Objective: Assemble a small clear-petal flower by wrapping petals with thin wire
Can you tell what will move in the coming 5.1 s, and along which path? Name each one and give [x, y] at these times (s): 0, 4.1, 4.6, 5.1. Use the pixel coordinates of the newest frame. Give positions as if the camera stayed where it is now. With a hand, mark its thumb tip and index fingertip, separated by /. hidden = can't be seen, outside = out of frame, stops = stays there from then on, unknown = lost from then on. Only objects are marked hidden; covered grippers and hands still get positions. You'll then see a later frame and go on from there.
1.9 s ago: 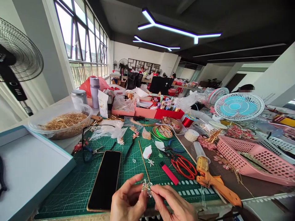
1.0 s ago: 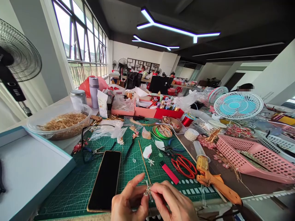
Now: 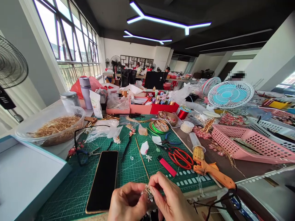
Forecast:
clear-petal flower with wire stem: [148, 193] [146, 198] [145, 197] [144, 199]
right hand: [153, 184]/[152, 193] [148, 190]/[147, 197] [144, 189]/[148, 198] [142, 194]/[147, 199]

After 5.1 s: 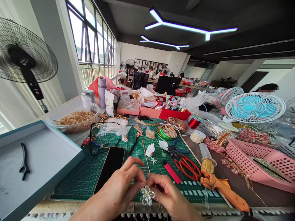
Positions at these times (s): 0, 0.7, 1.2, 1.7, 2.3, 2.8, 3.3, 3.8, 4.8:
clear-petal flower with wire stem: [147, 195] [145, 191] [144, 199] [145, 188] [147, 194] [144, 188] [145, 182] [143, 183] [146, 188]
left hand: [138, 184]/[142, 188] [133, 189]/[137, 192] [132, 191]/[141, 192] [144, 177]/[145, 183] [149, 186]/[143, 187] [134, 187]/[138, 192] [147, 183]/[144, 180] [148, 189]/[148, 179] [142, 184]/[146, 190]
right hand: [146, 190]/[149, 197] [145, 186]/[146, 194] [142, 191]/[147, 199] [145, 184]/[146, 191] [145, 190]/[148, 196] [145, 183]/[146, 190] [146, 180]/[146, 187] [146, 181]/[144, 186] [150, 182]/[146, 180]

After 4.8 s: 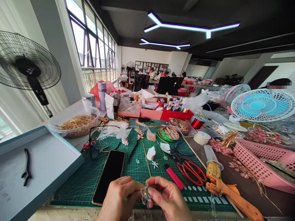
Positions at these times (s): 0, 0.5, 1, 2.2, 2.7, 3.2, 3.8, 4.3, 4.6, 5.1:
clear-petal flower with wire stem: [145, 194] [148, 192] [150, 192] [150, 194] [150, 194] [150, 197] [138, 184] [142, 183] [145, 182] [146, 179]
small clear greenish petal piece: hidden hidden hidden hidden hidden hidden hidden hidden [162, 172] [166, 156]
left hand: [142, 189]/[146, 195] [151, 192]/[144, 194] [148, 187]/[143, 193] [146, 188]/[145, 195] [146, 187]/[145, 194] [147, 188]/[145, 195] [137, 185]/[138, 191] [139, 182]/[140, 187] [142, 179]/[142, 189] [143, 178]/[145, 184]
right hand: [148, 188]/[145, 185] [151, 189]/[150, 187] [154, 189]/[157, 190] [152, 189]/[155, 191] [154, 192]/[157, 194] [152, 194]/[156, 198] [151, 193]/[150, 191] [149, 184]/[144, 188] [169, 169]/[164, 174] [171, 160]/[169, 159]

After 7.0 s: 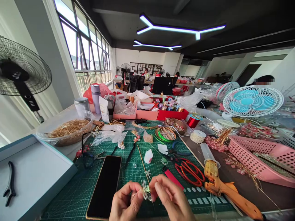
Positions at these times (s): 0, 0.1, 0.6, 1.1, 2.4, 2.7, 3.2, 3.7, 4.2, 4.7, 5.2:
clear-petal flower with wire stem: [146, 191] [145, 190] [146, 192] [149, 199] [151, 196] [152, 196] [151, 199] [147, 198] [147, 204] [152, 211] [153, 212]
left hand: [142, 189]/[143, 196] [142, 189]/[142, 195] [143, 192]/[143, 197] [144, 196]/[146, 203] [150, 200]/[149, 203] [148, 198]/[147, 201] [147, 198]/[149, 205] [143, 196]/[144, 202] [145, 203]/[146, 207] [150, 209]/[148, 214] [153, 209]/[151, 218]
right hand: [154, 182]/[151, 192] [156, 181]/[154, 190] [155, 188]/[150, 188] [158, 195]/[155, 194] [154, 194]/[155, 198] [154, 196]/[155, 199] [157, 199]/[156, 206] [157, 199]/[153, 196] [158, 204]/[157, 202] [155, 209]/[153, 207] [152, 208]/[153, 206]

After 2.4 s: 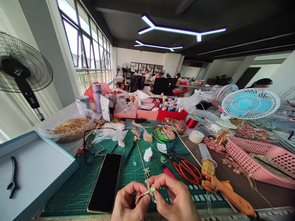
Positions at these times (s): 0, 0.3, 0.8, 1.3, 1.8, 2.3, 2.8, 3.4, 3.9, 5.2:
clear-petal flower with wire stem: [151, 191] [152, 191] [151, 193] [147, 193] [147, 198] [152, 204] [153, 205] [150, 205] [148, 206] [150, 193]
left hand: [150, 195]/[149, 198] [148, 193]/[147, 195] [147, 193]/[148, 200] [143, 190]/[144, 197] [145, 197]/[145, 201] [149, 203]/[147, 207] [153, 203]/[150, 211] [149, 203]/[148, 208] [149, 203]/[148, 208] [143, 193]/[143, 196]
right hand: [153, 189]/[154, 193] [154, 191]/[155, 194] [156, 194]/[155, 199] [157, 193]/[153, 190] [157, 198]/[156, 196] [155, 202]/[153, 201] [152, 201]/[153, 200] [150, 203]/[151, 201] [146, 203]/[149, 203] [146, 195]/[151, 197]

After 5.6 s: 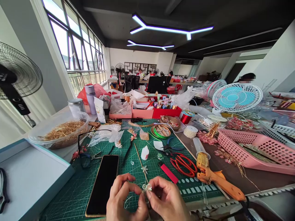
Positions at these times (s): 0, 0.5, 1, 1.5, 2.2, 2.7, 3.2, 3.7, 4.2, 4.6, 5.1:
left hand: [137, 191]/[140, 195] [139, 193]/[142, 193] [135, 189]/[142, 191] [141, 187]/[136, 178] [144, 185]/[144, 182] [147, 184]/[148, 189] [147, 187]/[147, 192] [147, 192]/[144, 193] [144, 181]/[143, 190] [146, 183]/[142, 189] [147, 188]/[144, 188]
right hand: [143, 190]/[148, 194] [146, 183]/[148, 187] [143, 186]/[146, 189] [144, 188]/[147, 191] [142, 188]/[146, 189] [143, 187]/[147, 192] [143, 187]/[147, 193] [143, 192]/[147, 194] [144, 187]/[143, 188] [144, 186]/[144, 186] [143, 185]/[144, 189]

